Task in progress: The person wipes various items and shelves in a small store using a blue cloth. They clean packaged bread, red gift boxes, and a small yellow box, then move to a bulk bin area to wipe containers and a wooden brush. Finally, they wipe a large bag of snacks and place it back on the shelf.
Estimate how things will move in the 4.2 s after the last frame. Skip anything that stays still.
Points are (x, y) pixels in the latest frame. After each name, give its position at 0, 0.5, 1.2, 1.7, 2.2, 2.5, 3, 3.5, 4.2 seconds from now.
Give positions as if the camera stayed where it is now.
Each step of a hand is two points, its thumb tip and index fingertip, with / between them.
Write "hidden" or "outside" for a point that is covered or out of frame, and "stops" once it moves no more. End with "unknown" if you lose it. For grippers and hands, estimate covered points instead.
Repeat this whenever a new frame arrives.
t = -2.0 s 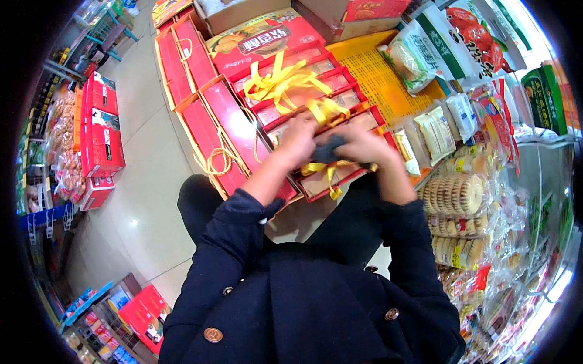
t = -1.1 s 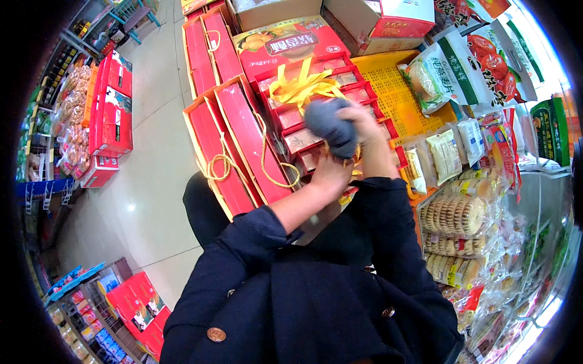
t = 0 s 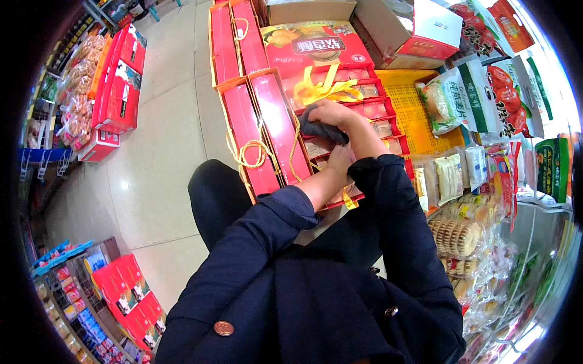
blue-gray cloth: (321, 127) (371, 76) (324, 81) (283, 81) (256, 82) (268, 117) (264, 111) (251, 168) (258, 161)
left hand: (359, 169)/(361, 149) (342, 129)/(320, 96) (326, 136)/(321, 109) (334, 140)/(337, 115) (302, 166)/(301, 145) (260, 149)/(241, 135) (258, 161)/(230, 143) (240, 168)/(234, 149) (243, 157)/(243, 145)
right hand: (313, 120)/(306, 118) (375, 78)/(377, 75) (327, 64)/(318, 62) (287, 79)/(287, 75) (265, 87)/(261, 80) (274, 131)/(275, 126) (273, 114)/(268, 107) (268, 177)/(255, 165) (269, 169)/(255, 159)

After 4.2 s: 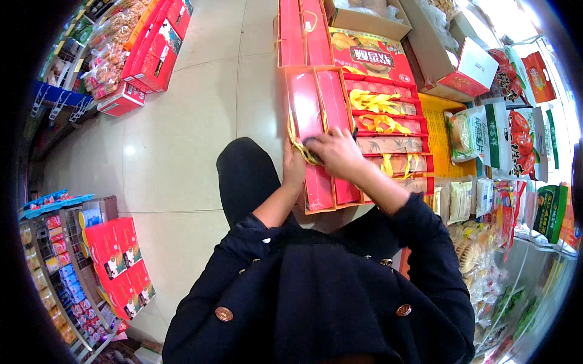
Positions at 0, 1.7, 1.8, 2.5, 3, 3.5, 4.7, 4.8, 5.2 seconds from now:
blue-gray cloth: (313, 147) (362, 172) (359, 164) (349, 147) (311, 140) (337, 151) (321, 72) (320, 80) (288, 16)
left hand: (297, 140)/(298, 129) (303, 144)/(298, 128) (302, 145)/(298, 128) (304, 146)/(299, 126) (301, 141)/(300, 131) (312, 170)/(297, 148) (289, 55)/(280, 64) (287, 58)/(280, 64) (283, 66)/(282, 65)
right hand: (321, 157)/(311, 145) (365, 176)/(354, 166) (364, 168)/(353, 158) (354, 150)/(344, 142) (326, 147)/(318, 142) (335, 165)/(332, 149) (319, 77)/(319, 73) (319, 81)/(321, 85) (287, 24)/(287, 17)

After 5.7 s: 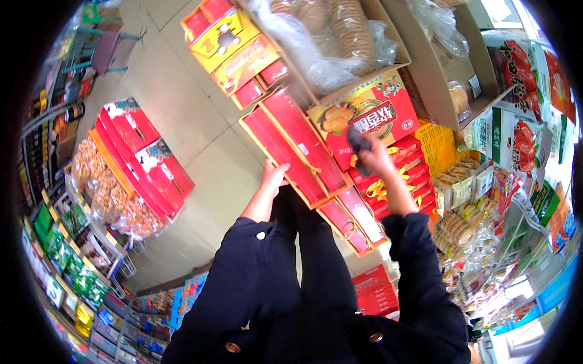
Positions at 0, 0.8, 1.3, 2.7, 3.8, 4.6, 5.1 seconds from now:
blue-gray cloth: (359, 146) (389, 110) (330, 154) (247, 55) (244, 29) (223, 145) (231, 28)
yellow mouse glue trap box: (234, 52) (234, 52) (234, 52) (232, 48) (233, 54) (191, 75) (93, 47)
left hand: (289, 164)/(281, 158) (283, 163)/(278, 158) (284, 162)/(279, 158) (212, 66)/(224, 63) (224, 70)/(225, 72) (194, 126)/(198, 119) (74, 85)/(97, 58)
right hand: (364, 152)/(359, 136) (392, 125)/(387, 111) (338, 162)/(336, 150) (242, 75)/(244, 58) (252, 42)/(244, 28) (226, 107)/(229, 103) outside

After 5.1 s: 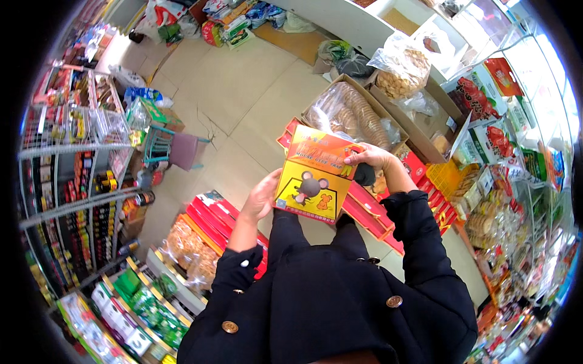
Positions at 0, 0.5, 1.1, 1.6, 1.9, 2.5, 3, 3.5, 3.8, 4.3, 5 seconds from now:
blue-gray cloth: (364, 174) (298, 146) (346, 174) (286, 132) (333, 189) (272, 150) (282, 138) (284, 185) (281, 180) (309, 169) (312, 121)
yellow mouse glue trap box: (316, 175) (309, 156) (273, 108) (289, 115) (285, 118) (289, 115) (289, 115) (276, 130) (291, 140) (348, 126) (368, 89)
left hand: (279, 185)/(285, 173) (286, 165)/(295, 148) (264, 113)/(271, 117) (280, 114)/(287, 122) (279, 120)/(284, 130) (280, 120)/(286, 127) (280, 119)/(286, 127) (270, 122)/(273, 126) (286, 130)/(291, 131) (330, 102)/(336, 109) (341, 54)/(356, 67)
right hand: (345, 160)/(337, 155) (299, 160)/(308, 146) (336, 173)/(346, 174) (284, 137)/(287, 135) (322, 187)/(331, 188) (277, 148)/(277, 143) (277, 144)/(283, 143) (298, 177)/(289, 180) (289, 176)/(291, 173) (319, 151)/(320, 150) (331, 104)/(333, 113)

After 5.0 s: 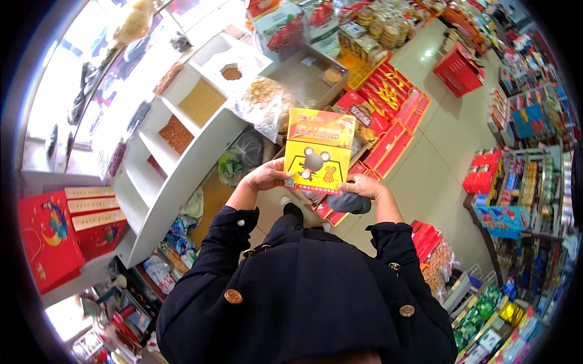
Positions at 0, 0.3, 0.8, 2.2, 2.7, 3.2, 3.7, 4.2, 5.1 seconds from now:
blue-gray cloth: (350, 203) (376, 219) (388, 218) (217, 199) (205, 172) (144, 136) hidden (73, 46) (65, 65)
yellow mouse glue trap box: (318, 151) (333, 162) (368, 188) (166, 173) (158, 150) (99, 117) hidden hidden hidden
left hand: (291, 175)/(301, 161) (308, 184)/(317, 169) (339, 206)/(346, 190) (184, 199)/(186, 188) (129, 192)/(136, 188) (66, 142)/(70, 158) (68, 132)/(72, 153) stops
right hand: (339, 187)/(338, 184) (375, 200)/(373, 200) (396, 204)/(393, 199) (208, 179)/(206, 177) (195, 152)/(195, 154) (140, 111)/(140, 111) unknown

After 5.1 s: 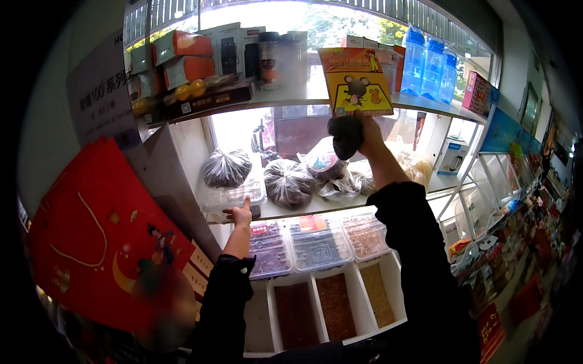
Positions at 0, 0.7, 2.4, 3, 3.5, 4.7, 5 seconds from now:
blue-gray cloth: (345, 136) (368, 249) (426, 340) (421, 340) (415, 337) hidden hidden
yellow mouse glue trap box: (355, 81) (377, 180) (326, 56) (305, 43) (336, 59) hidden hidden
left hand: (247, 196)/(220, 212) (360, 206)/(352, 194) (336, 86)/(325, 64) (320, 75)/(314, 70) (413, 297)/(429, 274) outside unknown
right hand: (356, 111)/(349, 108) (376, 222)/(365, 220) (439, 333)/(437, 333) (434, 335)/(432, 334) (426, 323)/(416, 322) unknown

